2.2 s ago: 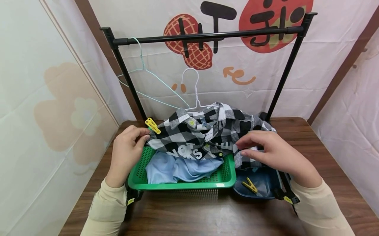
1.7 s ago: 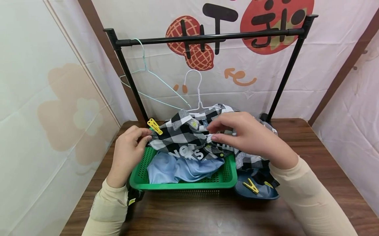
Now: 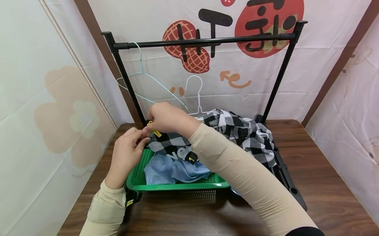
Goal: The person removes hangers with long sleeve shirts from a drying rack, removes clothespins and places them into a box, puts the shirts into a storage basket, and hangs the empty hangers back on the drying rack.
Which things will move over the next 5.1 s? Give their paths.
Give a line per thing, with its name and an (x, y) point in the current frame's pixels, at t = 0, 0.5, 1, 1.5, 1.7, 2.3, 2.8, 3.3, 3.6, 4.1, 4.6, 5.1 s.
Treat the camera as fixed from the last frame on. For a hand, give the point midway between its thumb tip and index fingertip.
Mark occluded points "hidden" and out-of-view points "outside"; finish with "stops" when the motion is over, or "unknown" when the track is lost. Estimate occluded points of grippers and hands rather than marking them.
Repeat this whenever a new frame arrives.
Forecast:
yellow clothespin: (155, 130) (154, 130) (155, 130) (149, 123) (149, 119) (175, 114) (203, 121) (232, 127) (242, 133) (253, 144) (258, 149) (254, 163)
black and white checked shirt: (220, 131) (219, 131) (219, 131) (219, 131) (219, 131) (209, 142) stops
right hand: (144, 127) (143, 130) (144, 127) (136, 120) (136, 118) (164, 117) (192, 124) (222, 129) (233, 136) (245, 145) (248, 150) (249, 151)

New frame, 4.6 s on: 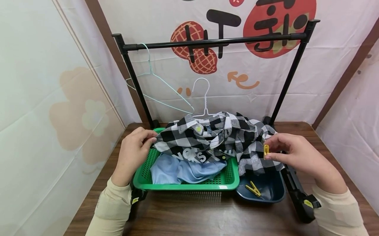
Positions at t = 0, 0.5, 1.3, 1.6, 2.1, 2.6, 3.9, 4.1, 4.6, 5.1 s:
yellow clothespin: (266, 151) (262, 166) (265, 190) stops
black and white checked shirt: (217, 141) (217, 141) (217, 142) (217, 142) (218, 142) (218, 142) (221, 139) (222, 139) (227, 140) (230, 140)
white wire hanger: (206, 113) (206, 113) (206, 113) (210, 118) (210, 121) (210, 121) (214, 117) (214, 118) (213, 120) (208, 122)
left hand: (149, 137) (149, 137) (150, 137) (150, 137) (150, 138) (151, 139) (165, 129) (168, 128) (180, 127) (186, 125)
right hand: (257, 152) (257, 153) (254, 132) (252, 135) (251, 138) (252, 137) (257, 133) (258, 133) (258, 134) (254, 136)

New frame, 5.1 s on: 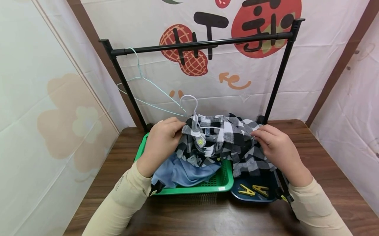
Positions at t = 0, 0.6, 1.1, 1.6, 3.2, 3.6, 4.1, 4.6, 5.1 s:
white wire hanger: (197, 125) (195, 125) (196, 125) (198, 127) (188, 125) (186, 124) (183, 124) (179, 123) (179, 121)
left hand: (177, 127) (174, 127) (175, 127) (178, 128) (167, 130) (165, 131) (164, 129) stops
right hand: (245, 136) (246, 137) (230, 130) (215, 134) (233, 134) (238, 134) (245, 135) (249, 138) (247, 143)

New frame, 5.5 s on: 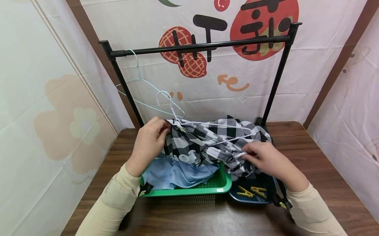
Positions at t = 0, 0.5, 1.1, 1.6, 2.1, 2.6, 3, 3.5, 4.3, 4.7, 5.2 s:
white wire hanger: (182, 125) (185, 125) (192, 129) (195, 132) (196, 134) (203, 132) (211, 129) (215, 125) (224, 121) (229, 119) (236, 116)
left hand: (162, 128) (166, 129) (173, 131) (174, 133) (174, 135) (176, 137) (172, 138) (164, 141) (153, 144) (147, 146) (143, 151)
right hand: (234, 156) (237, 156) (249, 142) (243, 142) (243, 143) (252, 138) (260, 136) (267, 133) (277, 129) (281, 127) (287, 126)

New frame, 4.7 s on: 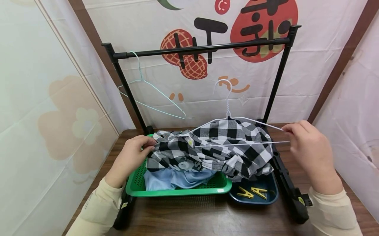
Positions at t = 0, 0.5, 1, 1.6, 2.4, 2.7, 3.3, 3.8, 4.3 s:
white wire hanger: (229, 120) (235, 117) (239, 114) (239, 113) (238, 113) stops
left hand: (148, 146) (143, 151) (141, 159) (143, 160) (134, 131) (129, 118) (118, 94) (120, 91) (123, 91)
right hand: (280, 129) (286, 127) stops

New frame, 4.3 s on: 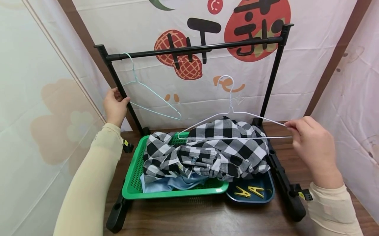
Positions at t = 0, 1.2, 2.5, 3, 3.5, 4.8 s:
white wire hanger: (231, 113) (237, 81) (217, 68) (217, 76) stops
left hand: (118, 92) (120, 97) (119, 98) (120, 99) stops
right hand: (282, 124) (285, 98) (257, 80) (254, 89) (252, 92) (252, 98)

